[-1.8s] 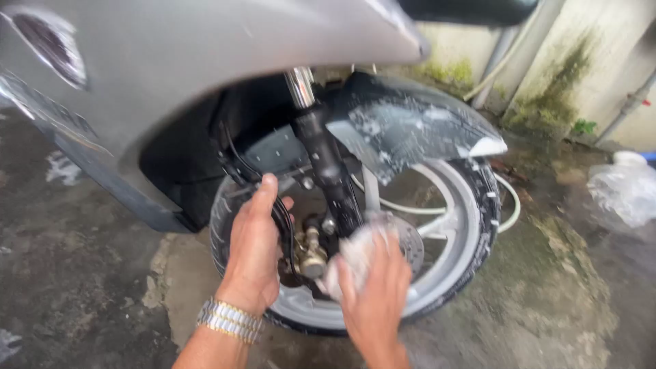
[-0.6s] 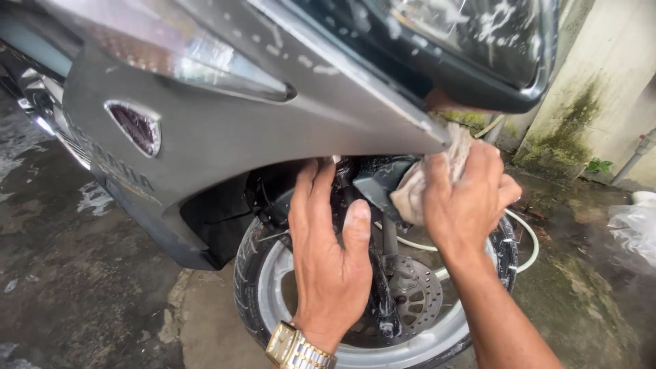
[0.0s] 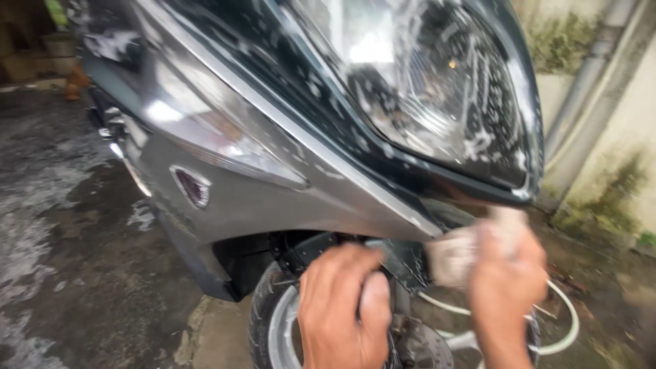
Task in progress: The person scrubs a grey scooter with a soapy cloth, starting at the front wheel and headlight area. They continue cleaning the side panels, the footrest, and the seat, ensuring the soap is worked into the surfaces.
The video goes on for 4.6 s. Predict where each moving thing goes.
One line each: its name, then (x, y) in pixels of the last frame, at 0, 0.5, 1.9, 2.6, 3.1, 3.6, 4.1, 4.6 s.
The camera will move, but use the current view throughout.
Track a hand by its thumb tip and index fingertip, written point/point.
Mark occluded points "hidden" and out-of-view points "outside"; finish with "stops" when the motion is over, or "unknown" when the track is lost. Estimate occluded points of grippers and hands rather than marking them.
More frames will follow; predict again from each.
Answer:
beige soapy cloth: (472, 251) (415, 16) outside (204, 17) outside (248, 123) outside (378, 18)
left hand: (375, 277)/(379, 255) (203, 212)/(151, 105) outside (267, 94)/outside (180, 4)/outside (313, 179)/(253, 83) outside (406, 143)/outside
right hand: (488, 226)/(509, 223) outside outside outside outside outside outside unknown

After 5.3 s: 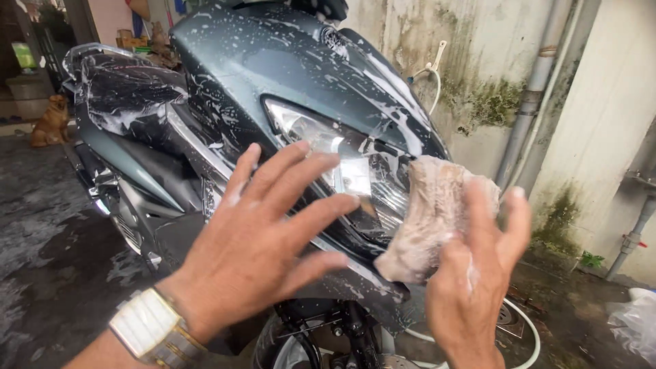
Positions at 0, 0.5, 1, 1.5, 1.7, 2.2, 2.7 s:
beige soapy cloth: (439, 217) (396, 178) (374, 162) (419, 150) (354, 140) (384, 200) (392, 189)
left hand: (345, 267)/(353, 202) (256, 177)/(170, 144) (245, 176)/(188, 162) (246, 171)/(195, 161) (245, 176)/(198, 170) (241, 173)/(203, 166) (239, 176)/(221, 179)
right hand: (458, 240)/(476, 185) (381, 177)/(390, 137) (357, 162)/(375, 105) (408, 149)/(433, 101) (342, 150)/(339, 84) (356, 235)/(369, 168) (379, 190)/(386, 148)

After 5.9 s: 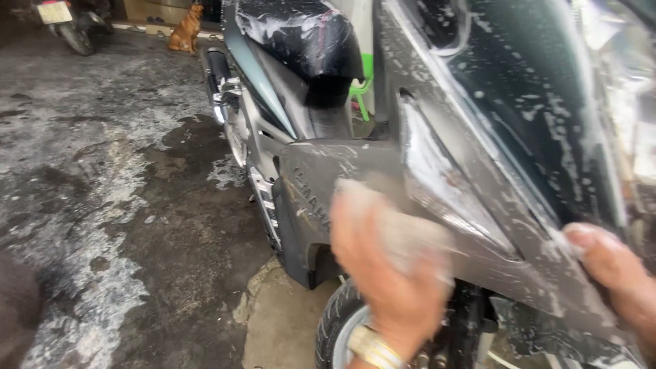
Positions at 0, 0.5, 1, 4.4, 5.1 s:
beige soapy cloth: (395, 234) (349, 162) (374, 178) (448, 264) outside
left hand: (411, 247)/(366, 203) (372, 155)/(355, 158) (372, 157)/(356, 128) (471, 285)/(416, 231) outside

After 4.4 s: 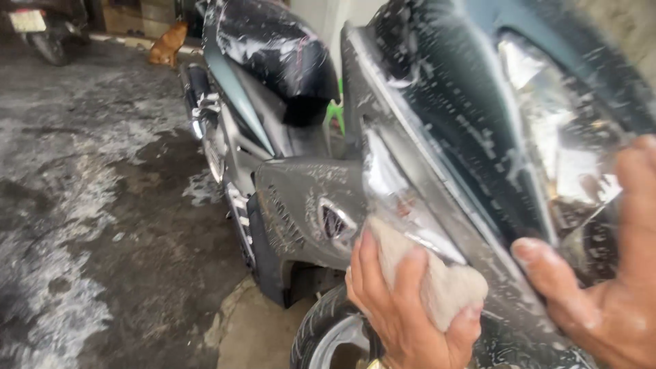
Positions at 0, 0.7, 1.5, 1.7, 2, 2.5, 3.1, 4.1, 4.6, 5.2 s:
beige soapy cloth: (430, 279) (594, 150) outside outside outside (603, 40) (570, 37) outside outside outside
left hand: (452, 298)/(401, 248) outside/(622, 86) (534, 153)/(430, 54) (490, 135)/(411, 49) (457, 118)/(365, 101) (445, 120)/(416, 124) (417, 117)/(397, 132) (446, 124)/(428, 132) (436, 128)/(424, 139) (437, 126)/(419, 136)
right hand: (530, 251)/(633, 156) (616, 326)/outside outside outside outside (564, 71)/(566, 6) (484, 89)/(505, 23) outside outside outside

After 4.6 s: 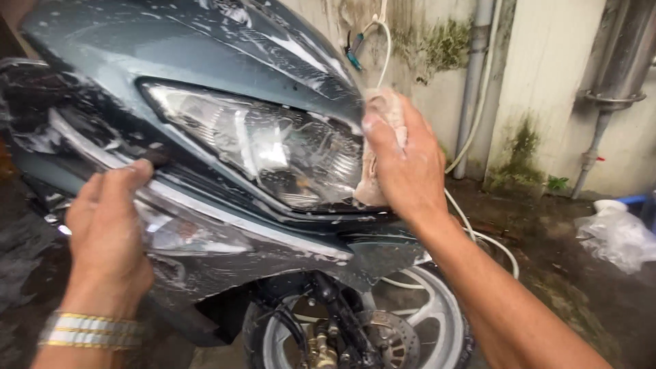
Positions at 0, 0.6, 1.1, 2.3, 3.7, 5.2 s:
beige soapy cloth: (381, 144) (264, 125) (239, 78) (350, 140) (337, 144) (179, 215)
left hand: (147, 171)/(138, 186) (143, 170)/(139, 183) (136, 166)/(109, 171) (144, 168)/(107, 175) (136, 169)/(131, 187) (104, 197)/(118, 192)
right hand: (364, 137)/(377, 101) (227, 141)/(235, 97) (182, 70)/(206, 37) (339, 147)/(346, 101) (312, 164)/(325, 113) (176, 259)/(174, 188)

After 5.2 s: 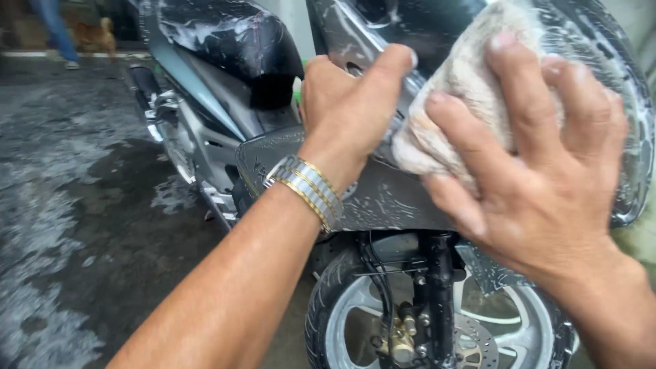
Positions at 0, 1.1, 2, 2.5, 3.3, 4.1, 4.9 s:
beige soapy cloth: (477, 108) (370, 16) outside (523, 165) (565, 185) (347, 195) (333, 172)
left hand: (408, 57)/(358, 73) (315, 112)/(325, 134) (331, 132)/(333, 128) (343, 142)/(337, 129) (353, 139)/(332, 132) (304, 137)/(311, 123) (292, 145)/(302, 131)
right hand: (448, 158)/(474, 77) (341, 103)/(319, 35) (312, 61)/outside (473, 187)/(533, 143) (506, 200)/(584, 174) (307, 202)/(309, 188) (353, 178)/(370, 181)

